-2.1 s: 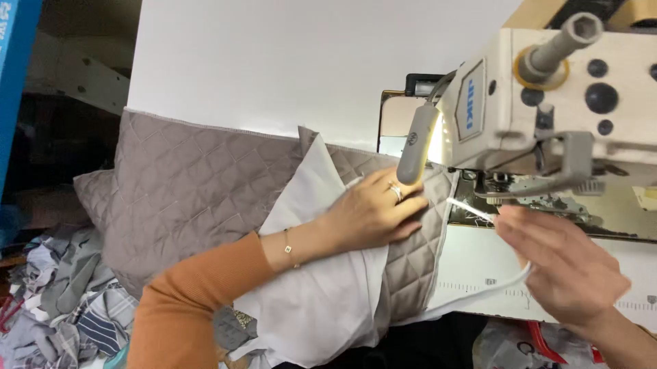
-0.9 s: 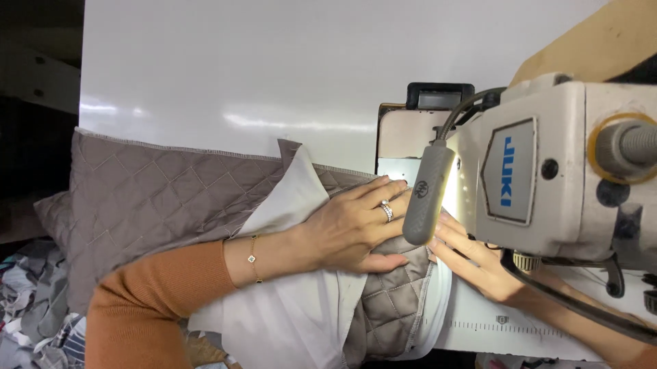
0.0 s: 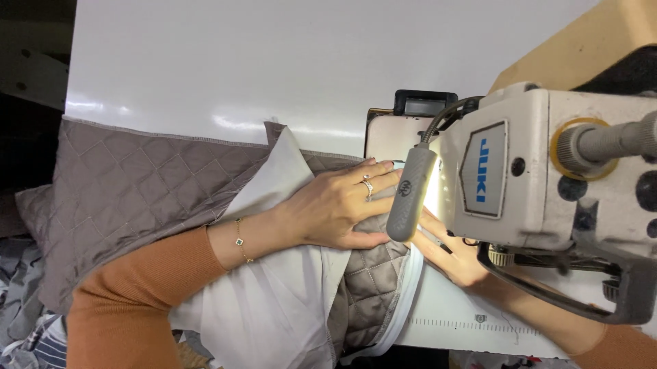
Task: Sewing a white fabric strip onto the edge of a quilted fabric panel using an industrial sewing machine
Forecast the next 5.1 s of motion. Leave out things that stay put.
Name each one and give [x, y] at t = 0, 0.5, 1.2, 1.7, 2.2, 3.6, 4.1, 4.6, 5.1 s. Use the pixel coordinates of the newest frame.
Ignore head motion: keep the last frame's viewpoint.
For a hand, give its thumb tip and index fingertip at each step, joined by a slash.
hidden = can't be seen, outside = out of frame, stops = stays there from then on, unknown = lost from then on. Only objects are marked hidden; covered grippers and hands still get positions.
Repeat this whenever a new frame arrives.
gray quilted patterned fabric panel: [190, 184] [188, 192] [178, 203] [150, 237] [125, 278] [172, 237] [170, 212] [175, 213] [165, 213]
wide white-backed fabric strip: [272, 272] [284, 273] [298, 274] [289, 295] [292, 307] [322, 289] [325, 269] stops
narrow white zipper tape: [411, 277] [412, 285] [408, 296] [417, 312] outside [411, 323] [407, 311] [408, 323] [400, 340]
left hand: [390, 238]/[393, 201] [393, 227]/[399, 180] [391, 203]/[412, 156] [359, 183]/[366, 180] [369, 221]/[352, 204] [388, 174]/[375, 164] [407, 157]/[396, 157] [408, 159]/[398, 159] [409, 139]/[404, 145]
right hand: [426, 250]/[407, 225] [429, 268]/[404, 250] [413, 278]/[407, 250] [428, 301]/[403, 282] [361, 300]/[336, 302] [409, 274]/[403, 257] [411, 270]/[401, 248] [410, 281]/[401, 255] [419, 256]/[406, 240]

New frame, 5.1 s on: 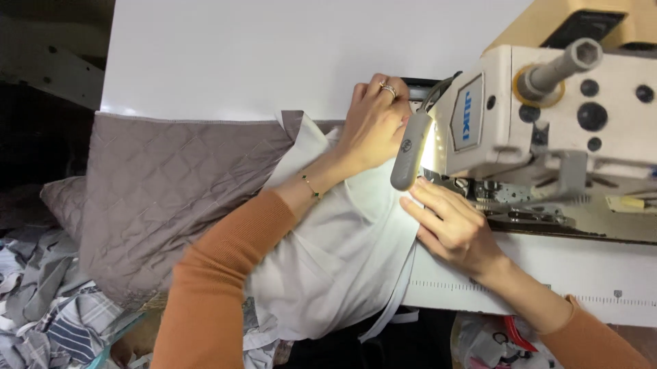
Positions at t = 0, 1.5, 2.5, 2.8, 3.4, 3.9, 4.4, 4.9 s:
gray quilted patterned fabric panel: [195, 174] hidden [318, 271] [329, 273] [185, 244] [199, 233] [200, 217] [197, 194]
wide white-backed fabric strip: [334, 236] [250, 272] [257, 274] [261, 272] outside [337, 311] [346, 279] [353, 240]
narrow white zipper tape: [400, 287] hidden [408, 354] outside outside outside outside outside
left hand: [407, 114]/[402, 120] [200, 262]/[190, 252] outside [262, 335]/[242, 326] outside outside [406, 135]/[404, 116] [390, 94]/[401, 90]

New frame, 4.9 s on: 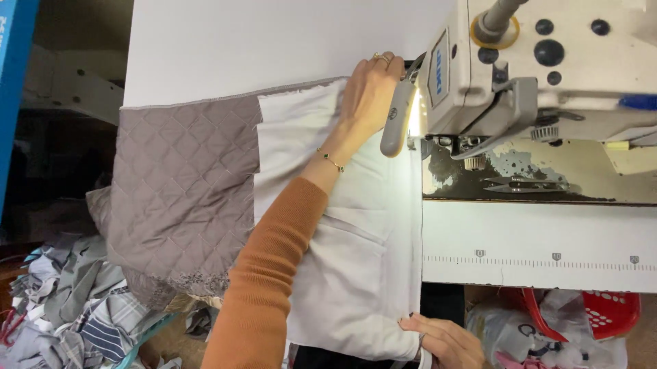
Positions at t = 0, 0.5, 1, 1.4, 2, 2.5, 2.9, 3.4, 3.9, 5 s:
gray quilted patterned fabric panel: [210, 190] [211, 173] [204, 166] [182, 147] [187, 164] [208, 204] [208, 204] [214, 207] [218, 179] [196, 198]
wide white-backed fabric strip: [354, 220] [352, 185] [355, 167] [323, 175] [325, 186] [331, 165] [325, 190] [303, 193] [303, 193] [293, 191]
narrow white zipper tape: [424, 357] [413, 290] [405, 244] [392, 273] [385, 237] [390, 239] [412, 254] [391, 253] [424, 253] [402, 316]
left hand: [383, 82]/[393, 77] [399, 23]/[385, 16] outside [292, 54]/[302, 47] [281, 153]/[284, 158] [99, 212]/[80, 219] [213, 324]/[220, 319] [117, 178]/[117, 183] [117, 70]/[112, 72] [263, 191]/[262, 201]
right hand: [420, 345]/[416, 342] [416, 268]/[407, 268] [414, 211]/[398, 209] [387, 263]/[376, 268] [322, 318]/[319, 304] [343, 312]/[351, 318] [394, 308]/[387, 293] [340, 300]/[340, 302] [386, 368]/[386, 333] [348, 185]/[354, 187]

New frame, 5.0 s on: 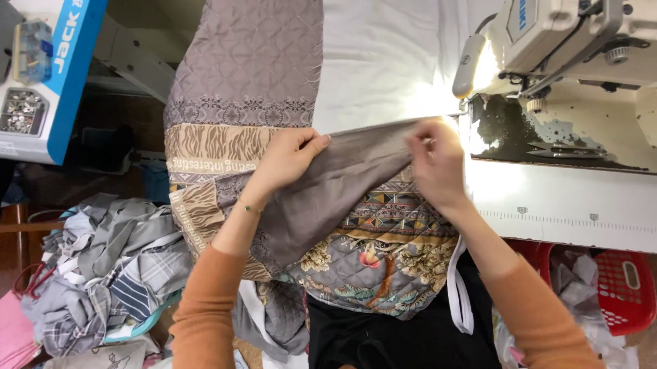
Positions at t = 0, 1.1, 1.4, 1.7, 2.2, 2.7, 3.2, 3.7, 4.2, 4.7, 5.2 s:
gray quilted patterned fabric panel: [246, 144] [246, 144] [283, 143] [286, 150] [286, 150] [286, 150] [286, 150] [293, 152] [300, 154] [291, 164] [279, 181]
wide white-backed fabric strip: [364, 133] [371, 149] [371, 149] [371, 149] [371, 149] [371, 149] [371, 149] [371, 149] [371, 149] [356, 154] [400, 199]
narrow white zipper tape: [455, 256] [449, 239] [453, 250] [455, 253] [457, 248] [453, 244] [454, 242] [465, 260] [466, 252] [464, 240] [458, 347]
left hand: [329, 139]/[324, 151] [435, 323]/[456, 321] [450, 343]/[463, 357] [453, 347]/[464, 361] [452, 341]/[461, 355] [446, 341]/[456, 351] [444, 340]/[454, 352] outside outside/[445, 361] [267, 205]/[252, 196] [462, 355]/[458, 350]
right hand: [411, 136]/[415, 139] [523, 261]/[520, 247] [440, 296]/[434, 281] [482, 192]/[496, 183] [461, 219]/[468, 216] [538, 267]/[533, 265] [528, 263]/[513, 264] [458, 326]/[451, 314] [470, 346]/[452, 326] [464, 344]/[449, 331] [462, 343]/[456, 328]

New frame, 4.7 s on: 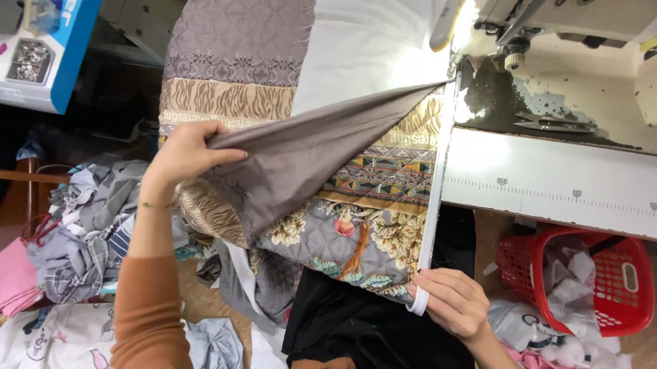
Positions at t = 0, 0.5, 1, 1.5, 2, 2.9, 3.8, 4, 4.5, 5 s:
gray quilted patterned fabric panel: [262, 105] [251, 123] [257, 123] [255, 88] [267, 57] [277, 28] [261, 89] [280, 47] [268, 73] [238, 97]
wide white-backed fabric strip: [339, 113] [367, 148] [365, 154] [378, 143] [384, 129] [394, 99] [371, 86] [371, 86] [371, 86] [347, 114]
narrow white zipper tape: [435, 200] [420, 307] [413, 310] [425, 310] [436, 261] [445, 164] hidden hidden [454, 181] [423, 228]
left hand: [245, 155]/[232, 146] [408, 297]/[408, 296] [421, 281]/[420, 286] [442, 51]/[438, 42] [433, 18]/[447, 11] outside [191, 23]/[189, 34] outside outside [330, 214]/[324, 195]
right hand: [423, 301]/[412, 288] [424, 302]/[422, 290] [416, 296]/[421, 276] [428, 289]/[417, 284] [430, 253]/[429, 247] [457, 124]/[445, 126] unknown

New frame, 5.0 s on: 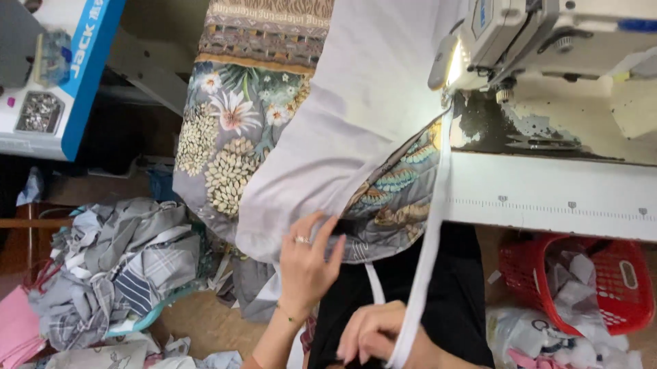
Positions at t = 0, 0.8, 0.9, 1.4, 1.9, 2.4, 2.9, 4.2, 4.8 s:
gray quilted patterned fabric panel: [251, 133] [317, 222] [328, 247] [273, 183] stops
wide white-backed fabric strip: [344, 138] [296, 151] [312, 163] [356, 131] [361, 125] [363, 139] [369, 144] [376, 133] [378, 133]
narrow white zipper tape: [431, 241] [467, 186] [467, 186] [455, 201] [452, 196] [424, 270] stops
left hand: [342, 234]/[335, 217] [99, 311]/[99, 292] [143, 351]/[161, 304] [323, 235]/[328, 225] [299, 214]/[300, 203] [294, 212]/[298, 226] [326, 235]/[325, 226] [288, 202]/[295, 212] [285, 200]/[292, 208]
right hand: [355, 336]/[364, 358] [432, 331]/[421, 304] [400, 316]/[431, 324] [435, 150]/[449, 124] [434, 146]/[443, 148] [415, 162]/[420, 152] [413, 173]/[417, 163] [381, 157]/[385, 155] [411, 116]/[420, 125]

